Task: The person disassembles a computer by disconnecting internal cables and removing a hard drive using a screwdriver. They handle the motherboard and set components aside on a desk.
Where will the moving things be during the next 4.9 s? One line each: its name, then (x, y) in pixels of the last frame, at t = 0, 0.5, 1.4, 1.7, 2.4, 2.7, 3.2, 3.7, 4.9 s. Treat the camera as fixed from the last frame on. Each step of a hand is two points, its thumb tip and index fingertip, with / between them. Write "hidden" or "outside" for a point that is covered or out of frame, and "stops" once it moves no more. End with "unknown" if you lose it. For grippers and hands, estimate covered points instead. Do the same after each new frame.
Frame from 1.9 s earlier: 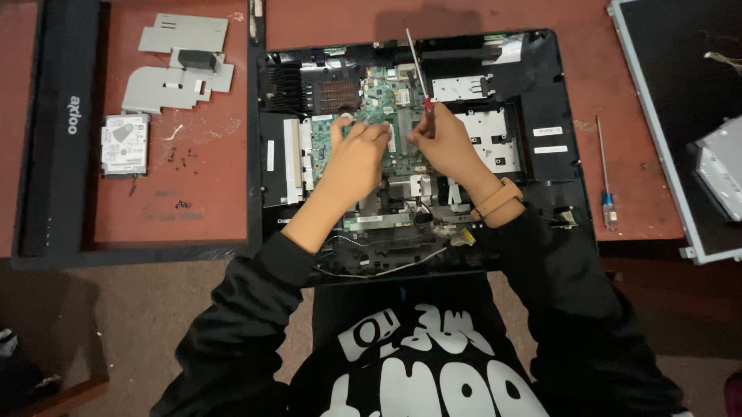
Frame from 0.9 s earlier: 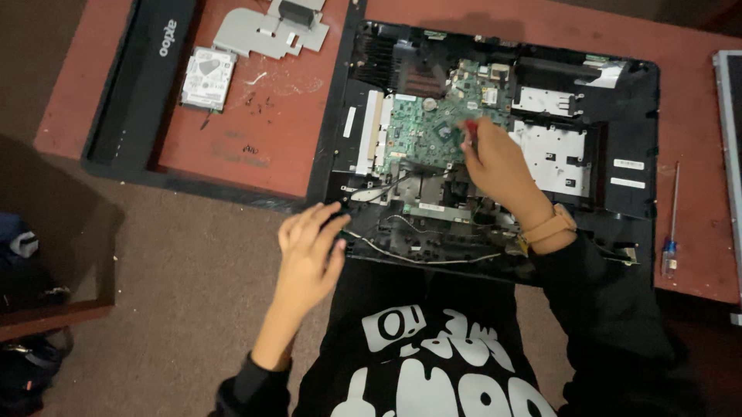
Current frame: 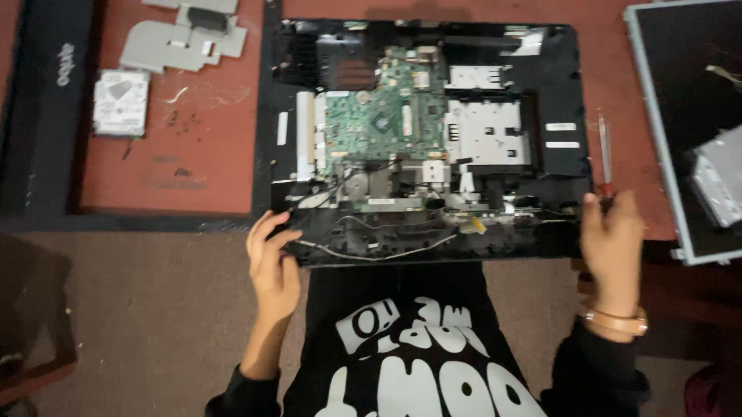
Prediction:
red-handled screwdriver: (607, 189) (621, 185) (616, 189) (613, 188) (604, 194) (612, 195) (562, 38) (556, 41) (540, 43)
hard drive with white label: (121, 103) (121, 103) (135, 101) (114, 72) (493, 71) (492, 69) (509, 68) (498, 75) (485, 73)
left hand: (279, 254)/(298, 237) (231, 243)/(242, 222) (163, 123)/(91, 98) (134, 96)/(70, 65) (484, 96)/(492, 49) (485, 93)/(494, 40) (491, 95)/(499, 46) (465, 46)/(461, 25) (474, 38)/(460, 32)
right hand: (593, 197)/(606, 210) (608, 187)/(612, 208) (617, 194)/(609, 211) (613, 195)/(606, 213) (608, 198)/(597, 198) (609, 197)/(605, 198) (520, 61)/(549, 59) (524, 62)/(541, 59) (498, 84)/(535, 63)

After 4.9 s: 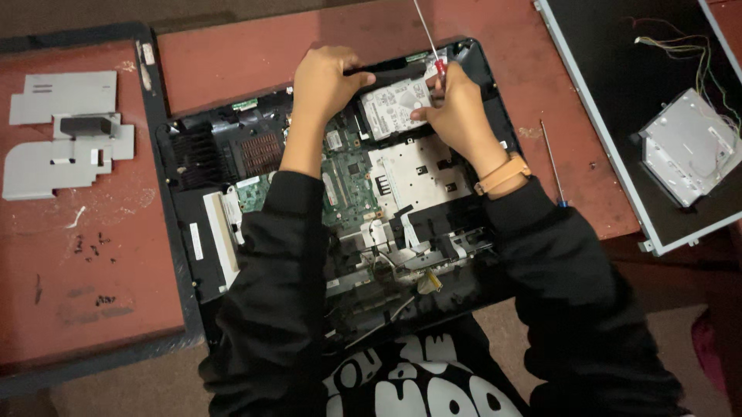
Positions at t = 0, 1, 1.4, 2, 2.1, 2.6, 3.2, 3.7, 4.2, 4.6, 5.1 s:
red-handled screwdriver: (441, 67) (370, 101) (421, 85) (465, 50) (458, 53) (451, 60) (441, 65) (439, 68) (446, 80) (442, 88) (488, 110)
hard drive with white label: (397, 108) (391, 110) (386, 112) (386, 111) (386, 111) (399, 112) (390, 110) (385, 101) (393, 76) (392, 66) (414, 104)
left hand: (374, 76)/(358, 73) (369, 81)/(347, 76) (371, 76)/(344, 75) (371, 79)/(355, 54) (376, 90)/(362, 50) (393, 118)/(397, 115) (404, 127)/(400, 119) (395, 136)/(397, 110) (397, 130)/(407, 109) (395, 127)/(406, 108) (430, 190)/(446, 153)
right hand: (413, 116)/(442, 89) (384, 129)/(369, 116) (423, 98)/(431, 101) (443, 82)/(452, 77) (444, 82)/(453, 74) (440, 84)/(446, 82) (436, 85)/(440, 83) (436, 88)/(436, 90) (440, 87)/(438, 90) (430, 102)/(438, 101) (478, 122)/(469, 113)

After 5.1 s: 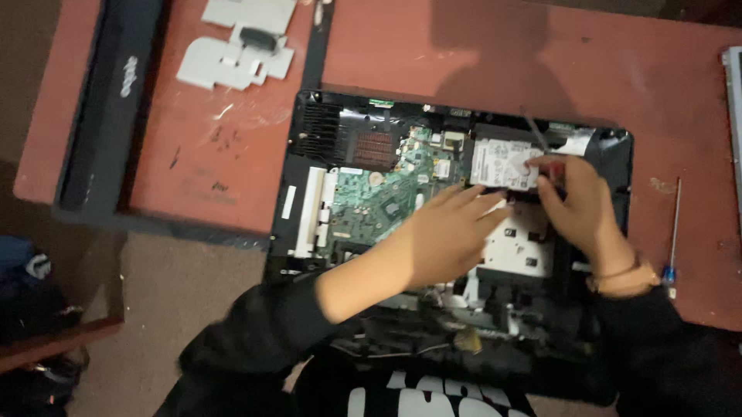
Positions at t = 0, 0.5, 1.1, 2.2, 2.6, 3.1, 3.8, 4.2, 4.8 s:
red-handled screwdriver: (555, 167) (737, 162) outside (718, 292) (681, 301) (692, 321) (689, 228) (558, 140) (544, 143)
left hand: (480, 246)/(504, 211) (351, 266)/(361, 238) (412, 279)/(425, 254) (558, 263)/(567, 237) (551, 256)/(561, 248) (533, 259)/(553, 263) (489, 216)/(488, 180) (460, 208)/(465, 160) (452, 198)/(467, 163)
right hand: (542, 177)/(533, 165) (726, 182)/outside outside outside/(738, 292) (724, 322)/(696, 295) (724, 341)/(705, 316) (725, 233)/(706, 223) (576, 132)/(564, 137) (561, 134)/(549, 136)

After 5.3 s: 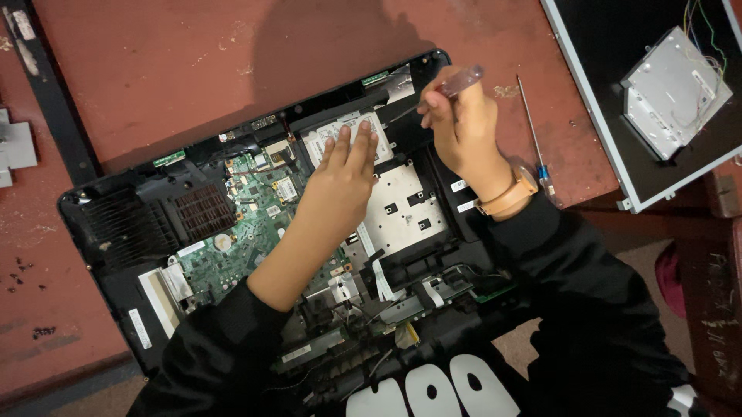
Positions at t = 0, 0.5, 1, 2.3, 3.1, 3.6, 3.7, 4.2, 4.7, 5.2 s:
red-handled screwdriver: (431, 101) (402, 101) (407, 73) (404, 90) (404, 100) (408, 100) (411, 97) (407, 108) (393, 108) (399, 110)
left hand: (371, 178)/(373, 137) (383, 175)/(372, 131) (412, 74)/(410, 32) (393, 96)/(410, 73) (412, 86)/(427, 101) (405, 85)/(429, 94) (398, 87)/(419, 101) (402, 98)/(425, 107) (387, 97)/(399, 110) (402, 101)/(414, 100)
right hand: (434, 93)/(432, 93) (389, 97)/(409, 99) (427, 87)/(438, 80) (386, 79)/(443, 68) (444, 77)/(428, 90) (442, 94)/(423, 81) (442, 84)/(429, 85) (456, 89)/(433, 95) (428, 91)/(416, 104) (394, 105)/(437, 96)

